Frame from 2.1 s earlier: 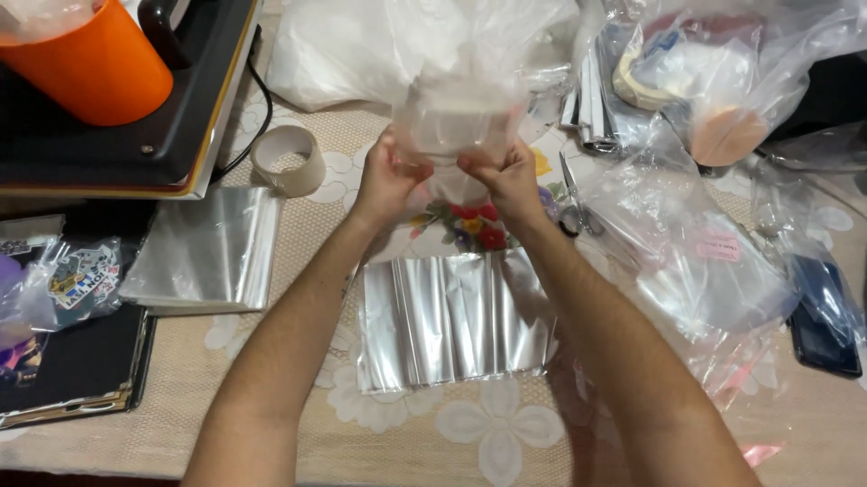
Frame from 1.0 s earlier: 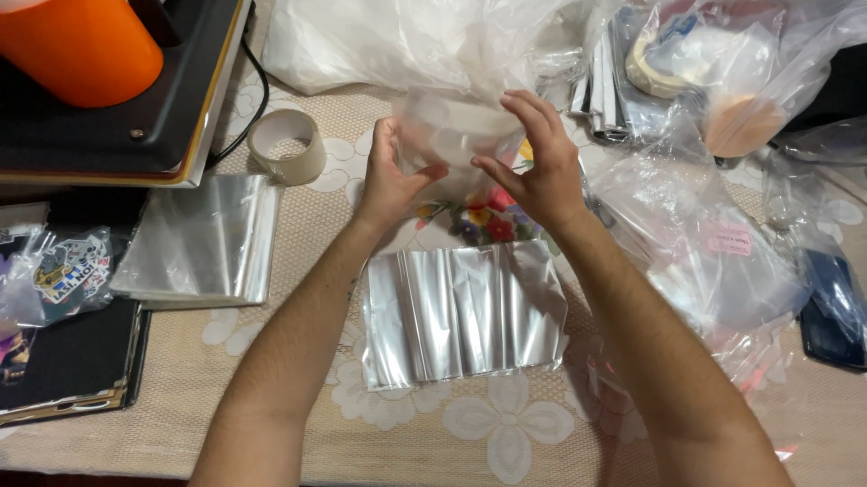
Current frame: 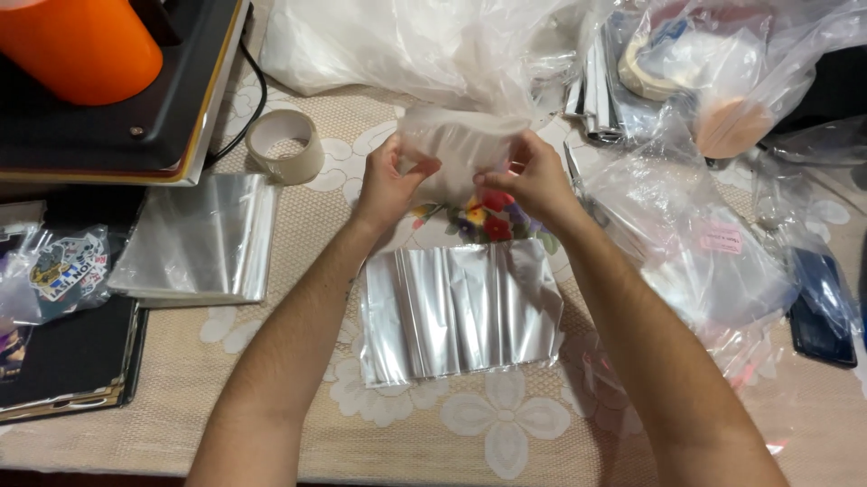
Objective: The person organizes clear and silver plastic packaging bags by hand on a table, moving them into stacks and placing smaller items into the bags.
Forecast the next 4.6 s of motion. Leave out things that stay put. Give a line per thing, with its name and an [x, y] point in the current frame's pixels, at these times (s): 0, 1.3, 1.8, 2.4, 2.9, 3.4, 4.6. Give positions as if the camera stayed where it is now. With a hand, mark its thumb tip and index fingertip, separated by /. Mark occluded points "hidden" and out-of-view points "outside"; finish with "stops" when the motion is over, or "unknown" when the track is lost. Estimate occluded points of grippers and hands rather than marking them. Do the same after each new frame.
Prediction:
stack of small clear plastic sleeves: [461, 152] [475, 222] [481, 147] [468, 147] [473, 150] [507, 217] [646, 289]
left hand: [445, 169]/[430, 158] [466, 207]/[455, 195] [451, 154]/[433, 104] [457, 183]/[442, 134] [447, 169]/[438, 141] [496, 210]/[491, 209] [580, 292]/[622, 256]
right hand: [469, 184]/[489, 152] [508, 215]/[492, 228] [487, 166]/[505, 150] [473, 178]/[484, 159] [492, 176]/[518, 155] [570, 191]/[520, 193] [669, 304]/[646, 285]

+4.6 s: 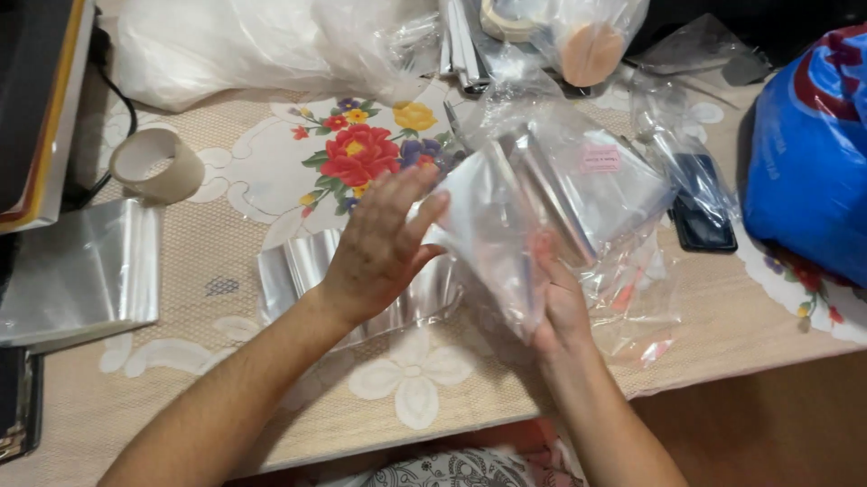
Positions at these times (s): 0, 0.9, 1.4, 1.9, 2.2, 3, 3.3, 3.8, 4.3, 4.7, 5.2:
stack of small clear plastic sleeves: [512, 223] [854, 282] [645, 240] [529, 220] [513, 237] [480, 252] [457, 267] [421, 311] [461, 276] [415, 289] [460, 266]
clear plastic packaging bag: [626, 308] [559, 303] [364, 101] [304, 162] [309, 168] [300, 175] [301, 172] [310, 169] [350, 176] [372, 174] [387, 155]
left hand: [446, 240]/[449, 194] [628, 364]/[646, 355] [291, 37]/[284, 32] [325, 249]/[317, 207] [347, 251]/[355, 225] [329, 235]/[324, 252] [311, 243]/[308, 257] [300, 231]/[314, 228] [287, 229]/[309, 196] [354, 217]/[360, 177] [360, 212]/[383, 180]
right hand: [535, 232]/[512, 220] [828, 316]/[806, 284] [675, 249]/[676, 278] [562, 248]/[551, 249] [544, 257]/[535, 246] [507, 269]/[493, 268] [489, 270]/[478, 273] [479, 321]/[447, 275] [462, 281]/[452, 266] [460, 307]/[433, 290] [502, 279]/[495, 250]

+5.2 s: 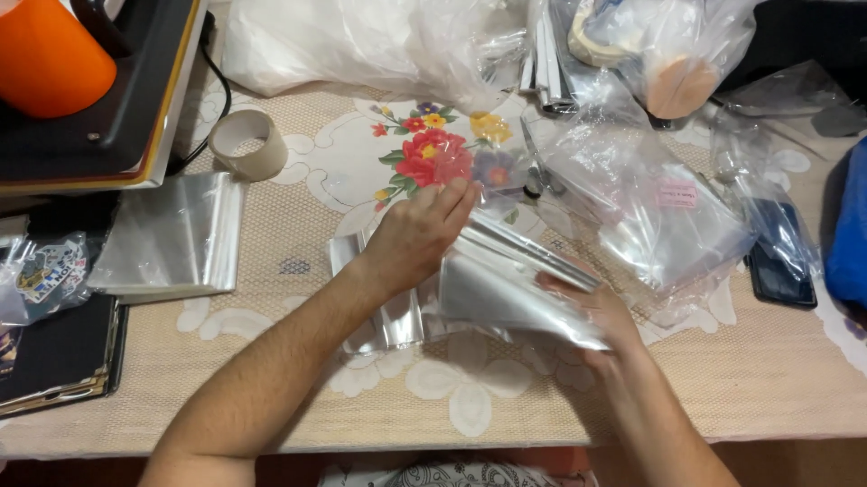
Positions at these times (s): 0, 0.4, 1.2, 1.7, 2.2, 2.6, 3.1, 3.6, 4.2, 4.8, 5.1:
stack of small clear plastic sleeves: [515, 281] [522, 288] [549, 248] [517, 227] [503, 227] [488, 209] [486, 213] [466, 236] [459, 248] [465, 266] [461, 267]
clear plastic packaging bag: [471, 165] [477, 168] [485, 177] [486, 184] [488, 198] [494, 212] [496, 220] [493, 236] [486, 251] [488, 269] [483, 272]
left hand: [440, 216]/[470, 189] [461, 217]/[484, 202] [488, 260]/[535, 212] [529, 304]/[572, 255] [511, 296]/[562, 237] [528, 314]/[588, 259] [417, 204]/[377, 169] [413, 241]/[429, 254] [414, 238]/[421, 245] [389, 223]/[432, 227] [417, 247]/[416, 251]
right hand: [558, 301]/[553, 271] [557, 301]/[555, 275] [586, 268]/[590, 257] [556, 267]/[556, 257] [549, 253]/[542, 244] [555, 251]/[539, 243] [542, 243]/[530, 235] [484, 250]/[496, 186] [512, 261]/[519, 220] [489, 248]/[484, 237] [478, 265]/[492, 254]

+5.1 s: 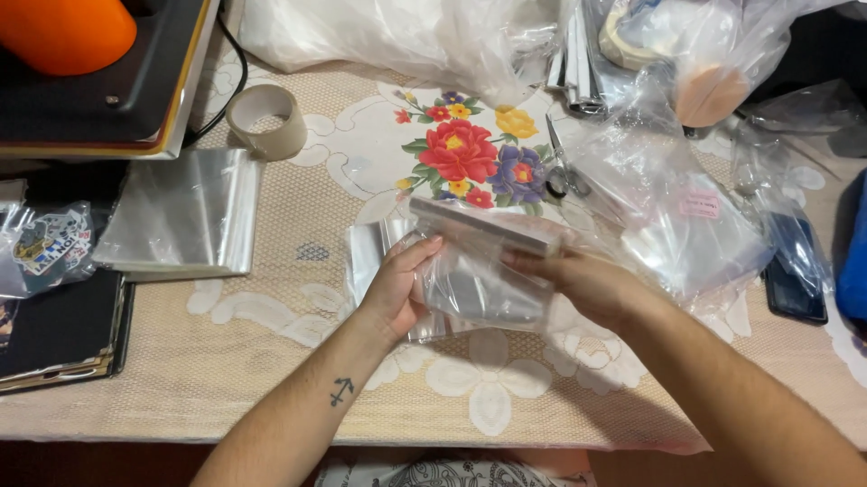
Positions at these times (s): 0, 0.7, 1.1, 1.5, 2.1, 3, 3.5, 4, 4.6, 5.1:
stack of small clear plastic sleeves: [485, 264] [502, 279] [494, 275] [461, 202] [487, 229] [466, 227] [447, 144] [444, 156] [441, 225] [470, 338]
clear plastic packaging bag: [508, 271] [529, 289] [552, 261] [503, 148] [492, 158] [470, 173] [453, 93] [449, 110] [447, 169] [468, 301]
left hand: [440, 240]/[438, 244] [451, 261]/[420, 241] [456, 296]/[454, 260] [429, 258]/[426, 217] [447, 277]/[451, 249] [435, 235]/[430, 212] [432, 152]/[423, 127] [410, 69]/[422, 74] [366, 46]/[401, 64] [419, 193]/[431, 211]
right hand: [508, 263]/[516, 252] [557, 259]/[545, 252] [621, 212]/[591, 208] [611, 195]/[597, 177] [566, 39]/[571, 53] [488, 247]/[511, 256] [487, 136]/[499, 132] [531, 73]/[520, 77] [551, 160]/[514, 80] [511, 241]/[499, 253]

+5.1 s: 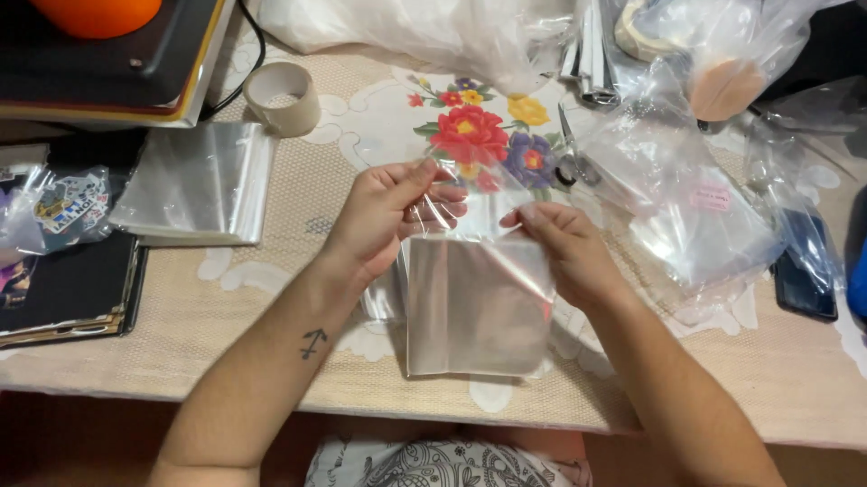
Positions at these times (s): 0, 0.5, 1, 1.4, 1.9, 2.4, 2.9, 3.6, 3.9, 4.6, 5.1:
clear plastic packaging bag: [478, 271] [465, 282] [480, 286] stops
roll of clear packing tape: [282, 99] [282, 99] [284, 86] [282, 83] [303, 106] [304, 105] [281, 88] [293, 90] [286, 90] [285, 95] [293, 90]
black-handled scissors: [570, 153] [570, 153] [570, 153] [570, 153] [570, 153] [570, 153] [570, 153] [593, 154] [587, 150] [565, 170] [560, 174]
left hand: [434, 157]/[446, 178] [438, 191]/[427, 167] [288, 95]/[305, 115] [334, 108]/[311, 89] [302, 80]/[316, 90] [324, 80]/[327, 90] [290, 92]/[298, 90] [334, 103]/[328, 85] [334, 102]/[325, 86] [353, 100]/[345, 106] [519, 97]/[516, 71]
right hand: [523, 214]/[511, 226] [504, 213]/[520, 194] [536, 203]/[541, 193] [533, 206]/[535, 198] [536, 207]/[536, 199] [535, 208]/[535, 200] [534, 208]/[534, 201] [557, 204]/[556, 189] [559, 202]/[565, 177] [551, 204]/[559, 206] [560, 200]/[568, 166]

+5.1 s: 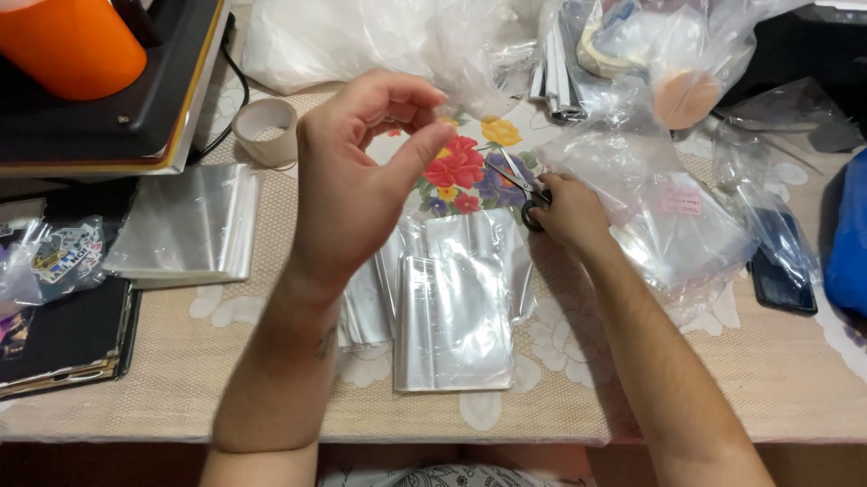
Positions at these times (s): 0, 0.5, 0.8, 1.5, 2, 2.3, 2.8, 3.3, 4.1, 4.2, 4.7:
black-handled scissors: [526, 188] [525, 191] [609, 152] [633, 156] [640, 155] [532, 211] [485, 203] [486, 202] [499, 203] [497, 205] [484, 211]
small piece of clear tape: [444, 116] [490, 175] [496, 167] [525, 168] [526, 166] [486, 134] [457, 125] [458, 124] [459, 136] hidden hidden
left hand: [453, 125]/[446, 103] [485, 179]/[456, 103] [496, 172]/[464, 113] [521, 191]/[517, 162] [518, 188]/[511, 191] [468, 148]/[471, 145] [441, 128]/[449, 126] [439, 128]/[447, 126] [433, 124]/[437, 128] [390, 86]/[356, 20] [416, 123]/[354, 10]
right hand: [534, 212]/[539, 180] [531, 211]/[523, 188] [558, 196]/[576, 170] [542, 186]/[587, 186] [549, 190]/[593, 185] [468, 293]/[504, 235] [434, 287]/[474, 259] [440, 291]/[485, 266] [446, 274]/[499, 255] [449, 248]/[509, 246] [466, 231]/[496, 223]

